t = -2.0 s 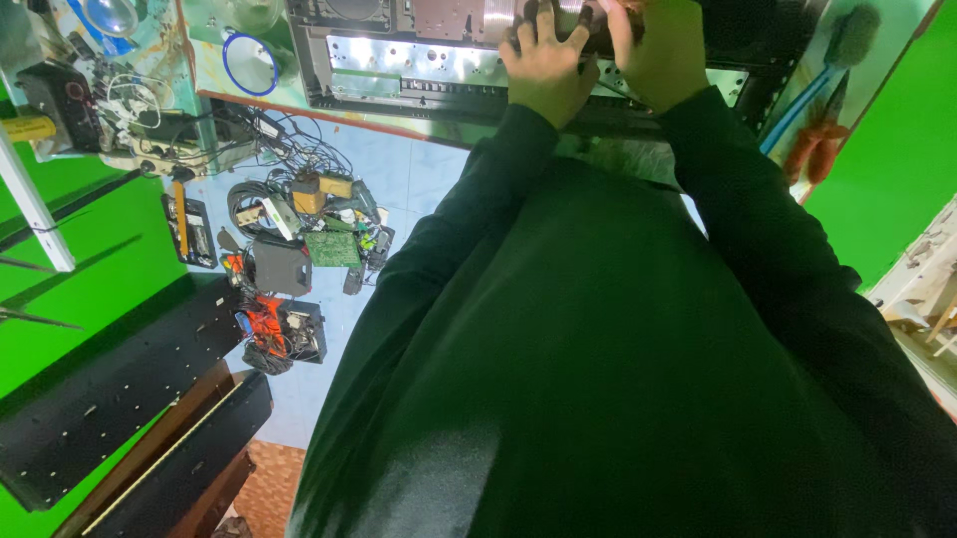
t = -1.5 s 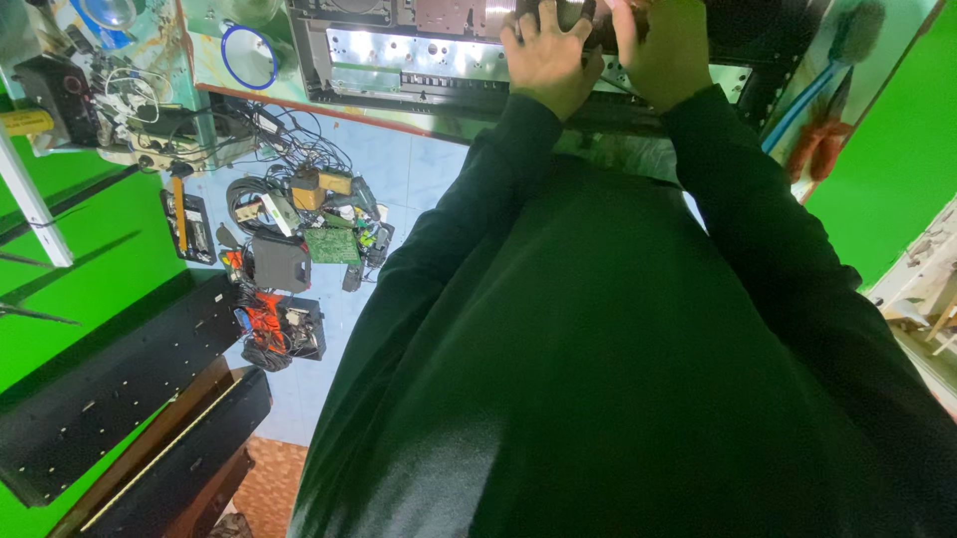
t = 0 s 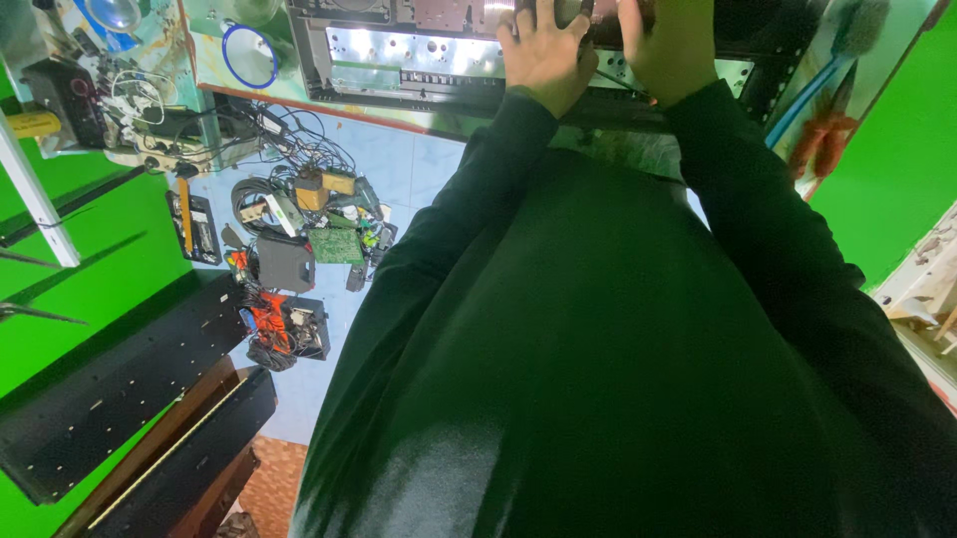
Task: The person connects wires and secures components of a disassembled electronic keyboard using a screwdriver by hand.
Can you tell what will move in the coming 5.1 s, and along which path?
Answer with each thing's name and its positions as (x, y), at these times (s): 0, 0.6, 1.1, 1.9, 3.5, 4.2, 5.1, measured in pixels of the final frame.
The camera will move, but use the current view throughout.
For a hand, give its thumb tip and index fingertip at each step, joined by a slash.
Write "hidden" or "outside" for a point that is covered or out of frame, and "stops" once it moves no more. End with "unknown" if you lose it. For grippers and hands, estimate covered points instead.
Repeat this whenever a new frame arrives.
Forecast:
left hand: (587, 51)/(578, 15) (586, 57)/(577, 22) (587, 51)/(579, 17) (582, 49)/(576, 15) outside outside outside
right hand: (633, 11)/outside (625, 9)/(625, 8) (622, 7)/(626, 7) (626, 5)/outside outside outside outside

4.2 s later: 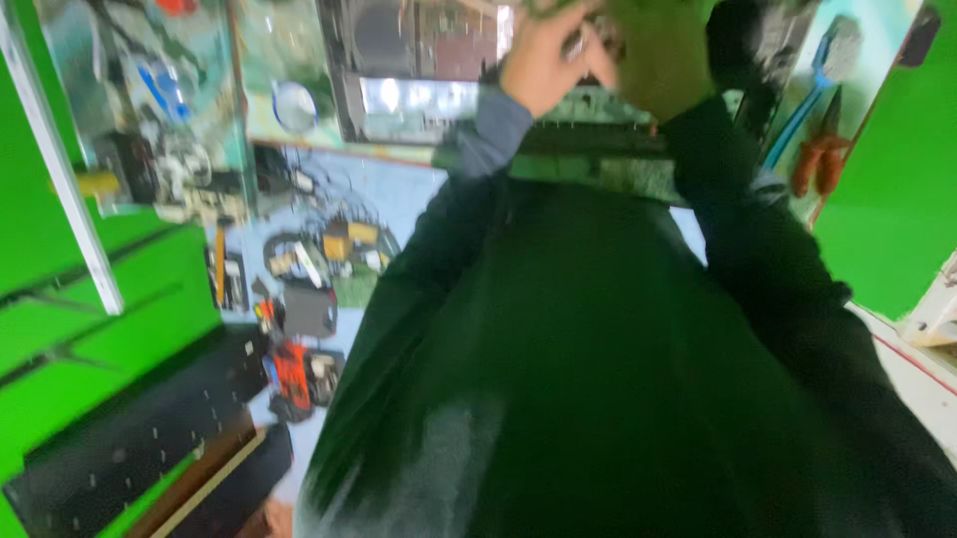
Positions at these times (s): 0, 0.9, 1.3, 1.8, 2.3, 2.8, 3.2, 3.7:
left hand: (594, 45)/(593, 42) (630, 32)/(652, 3) (636, 20)/outside (638, 17)/outside (626, 28)/(626, 22) (640, 48)/(637, 40) (637, 55)/(636, 34) (628, 51)/(630, 32)
right hand: (594, 44)/(602, 30) (649, 7)/outside outside (668, 12)/outside (658, 8)/outside (658, 35)/(670, 10) (641, 41)/(643, 4) (625, 46)/(636, 32)

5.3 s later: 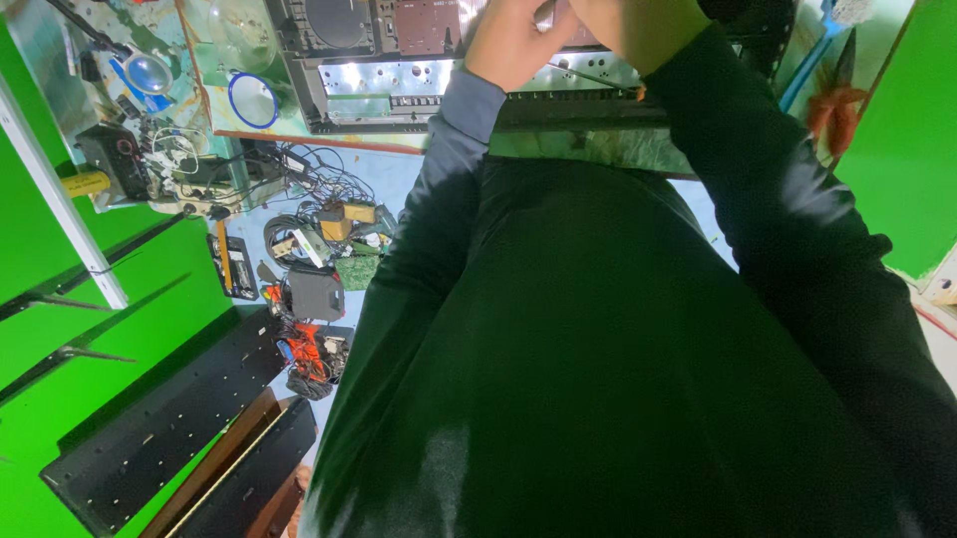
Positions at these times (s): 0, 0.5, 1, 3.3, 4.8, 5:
left hand: (570, 10)/outside outside outside (568, 4)/(558, 8) unknown
right hand: (572, 11)/(582, 8) (574, 18)/(580, 14) (575, 21)/(582, 17) (604, 31)/(611, 29) unknown

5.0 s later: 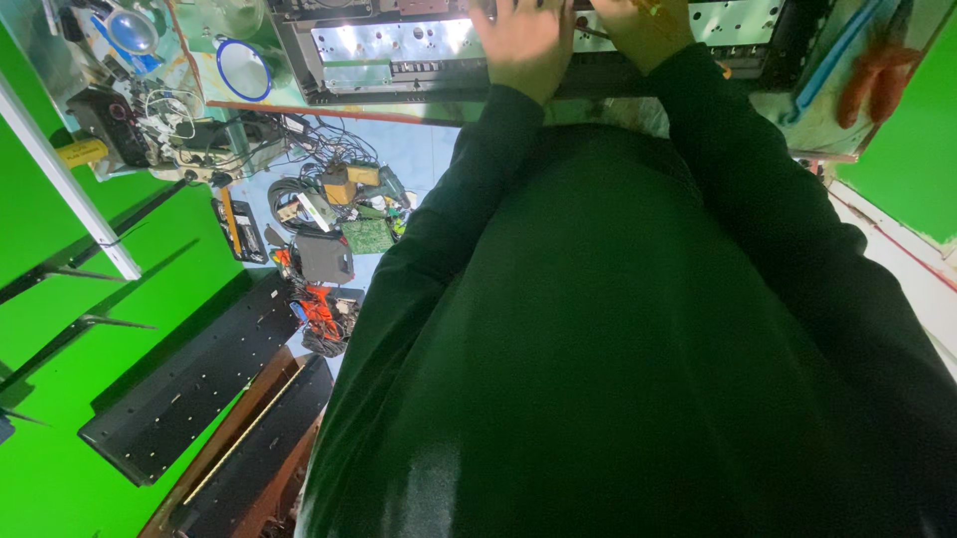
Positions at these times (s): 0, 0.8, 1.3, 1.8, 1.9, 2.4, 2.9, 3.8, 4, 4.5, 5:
yellow-handled screwdriver: (646, 7) (655, 11) (666, 29) (645, 125) (634, 146) (558, 171) (605, 146) outside outside outside outside
right hand: (597, 8)/(607, 10) (600, 4)/(606, 6) (603, 0)/outside (576, 84)/(584, 74) (562, 105)/(572, 93) (503, 182)/(515, 176) (567, 227)/(577, 213) outside outside outside outside

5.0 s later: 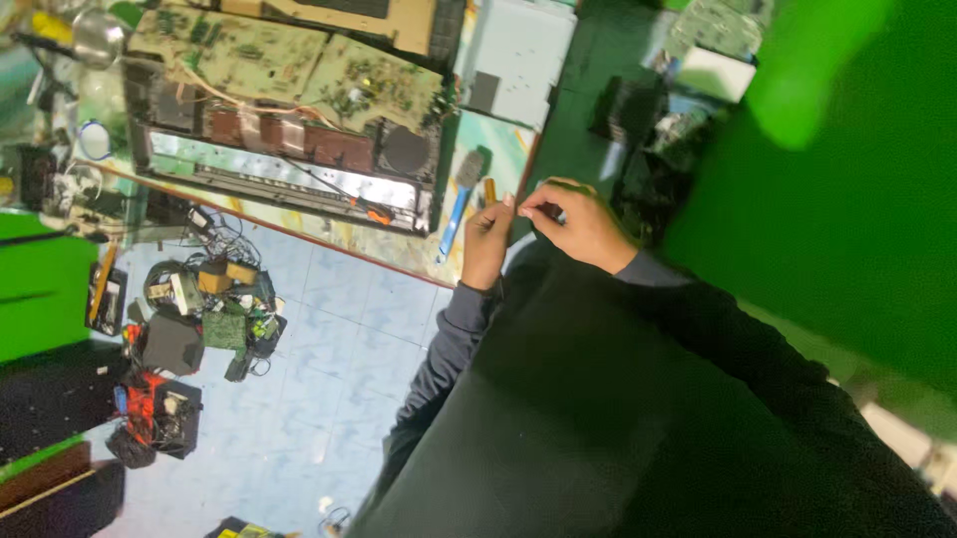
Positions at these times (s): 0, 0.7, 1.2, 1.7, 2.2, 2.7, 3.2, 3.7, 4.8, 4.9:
yellow-handled screwdriver: (490, 199) (400, 87) (340, 46) (317, 58) (280, 57) (248, 63) (239, 72) (172, 81) (186, 65) (206, 67)
left hand: (511, 203)/(521, 223) (413, 83)/(427, 85) (354, 37)/(361, 26) (323, 48)/(308, 18) (261, 90)/(255, 86) (237, 117)/(248, 119) (230, 123)/(241, 127) (151, 103)/(164, 114) (169, 62)/(174, 52) (183, 62)/(183, 45)
right hand: (527, 215)/(528, 210) (420, 59)/(417, 53) (360, 12)/(354, 8) (357, 62)/(350, 62) (276, 88)/(274, 90) (240, 87)/(243, 92) (225, 96)/(226, 94) (148, 102)/(151, 99) (163, 57)/(167, 56) (187, 53)/(189, 51)

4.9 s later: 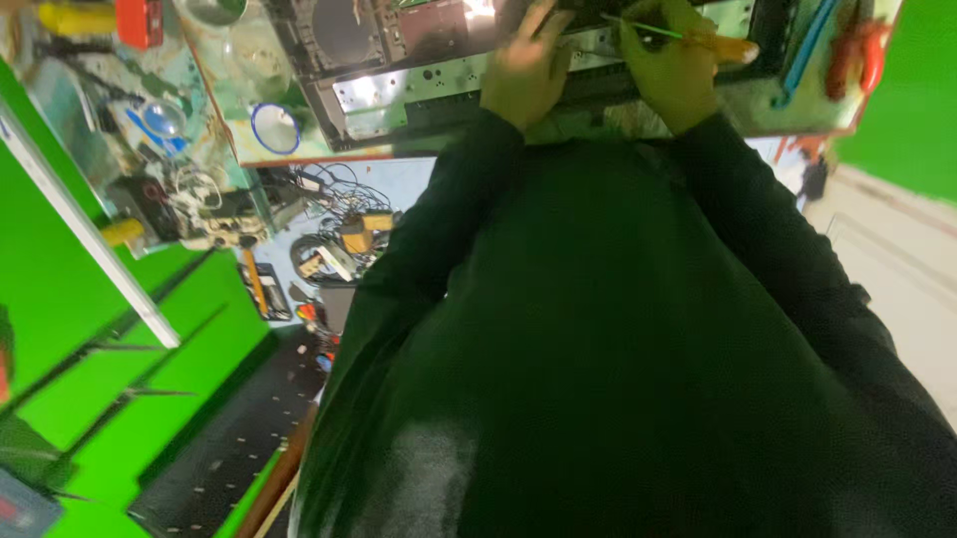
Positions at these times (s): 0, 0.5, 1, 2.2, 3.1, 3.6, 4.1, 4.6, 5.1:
yellow-handled screwdriver: (688, 39) (652, 55) (640, 46) hidden hidden hidden hidden hidden hidden
left hand: (567, 48)/(564, 13) (578, 43)/(579, 4) (577, 42)/(578, 0) (620, 4)/outside (617, 8)/outside (605, 7)/outside (595, 4)/outside (605, 11)/outside (621, 12)/outside
right hand: (623, 27)/(627, 20) (611, 34)/(617, 29) (604, 22)/(607, 14) outside (641, 2)/outside (622, 6)/outside (596, 12)/outside outside outside

